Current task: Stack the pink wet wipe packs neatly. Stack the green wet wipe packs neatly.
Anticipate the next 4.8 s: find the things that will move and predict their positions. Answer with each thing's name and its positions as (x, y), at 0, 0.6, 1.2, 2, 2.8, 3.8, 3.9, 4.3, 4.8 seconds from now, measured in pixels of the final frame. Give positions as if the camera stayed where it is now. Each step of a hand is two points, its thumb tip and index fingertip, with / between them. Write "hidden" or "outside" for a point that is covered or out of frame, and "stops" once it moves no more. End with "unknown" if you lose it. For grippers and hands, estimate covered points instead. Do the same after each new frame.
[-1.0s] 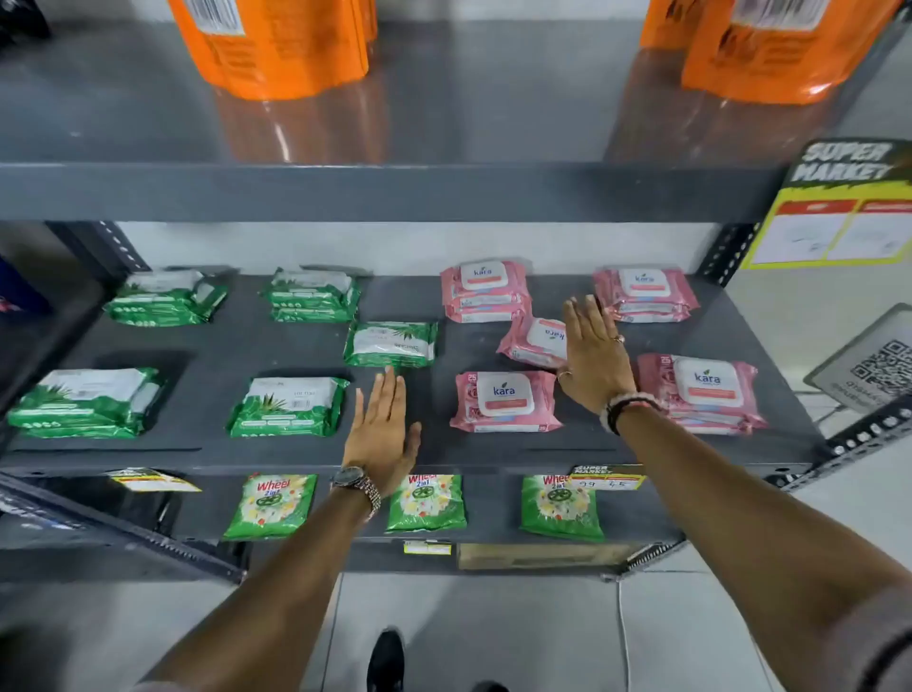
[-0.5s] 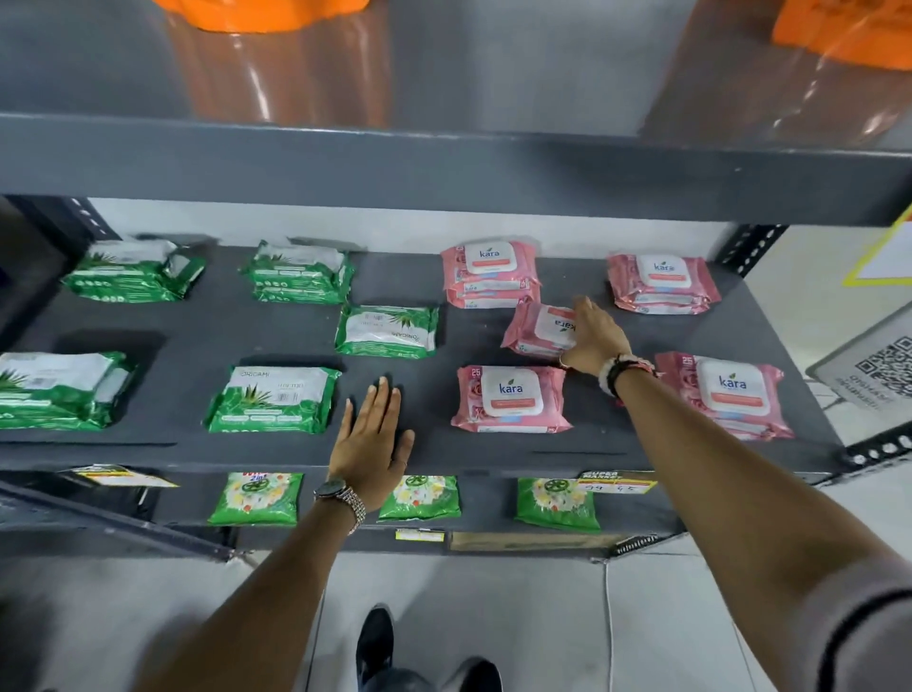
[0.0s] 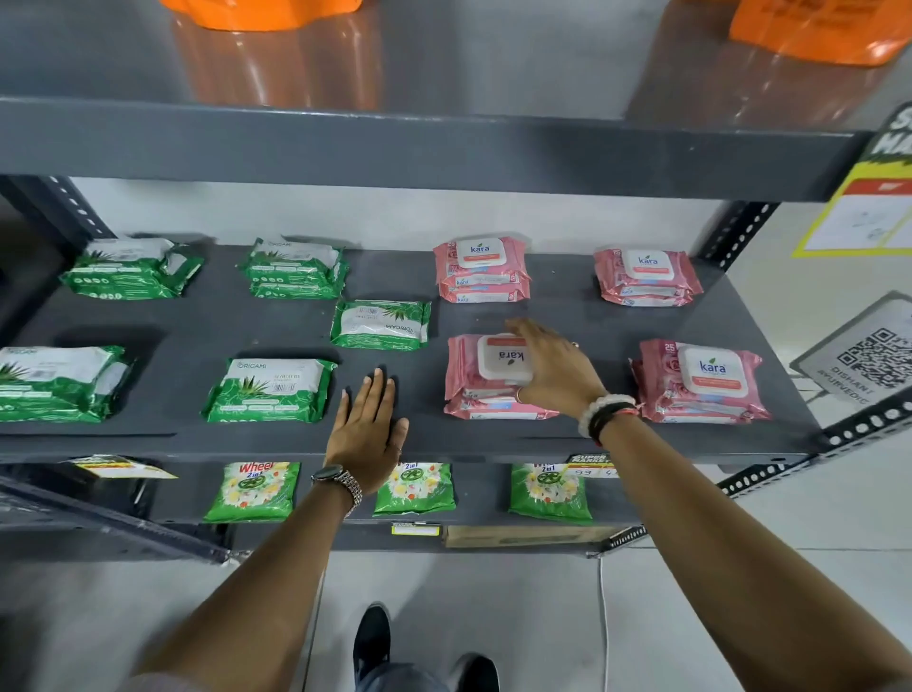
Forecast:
green wet wipe pack: (380, 324) (380, 324) (380, 324) (380, 324) (373, 323) (257, 380) stops
left hand: (402, 417)/(386, 379) (402, 418)/(389, 377) (402, 418)/(388, 377) (400, 419)/(385, 378) (184, 418)/(178, 385) (184, 422)/(188, 393) stops
right hand: (521, 394)/(509, 329) (472, 376)/(520, 338) (551, 368)/(482, 339) (505, 399)/(513, 335) (364, 352)/(383, 300) (233, 411)/(259, 346) (234, 409)/(253, 342) (217, 376)/(279, 321) (296, 368)/(232, 355)

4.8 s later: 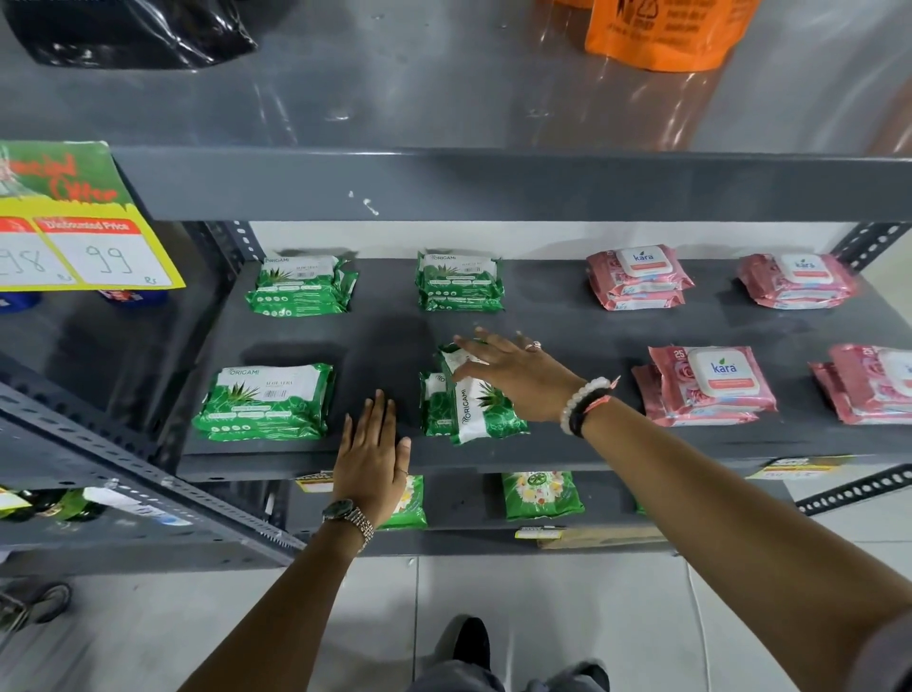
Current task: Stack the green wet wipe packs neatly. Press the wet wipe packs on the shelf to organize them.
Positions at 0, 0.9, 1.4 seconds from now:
left hand: (403, 436)/(388, 408) (404, 432)/(383, 401) (508, 386)/(488, 348)
right hand: (521, 381)/(454, 370) (455, 420)/(469, 357) (688, 349)/(707, 317)

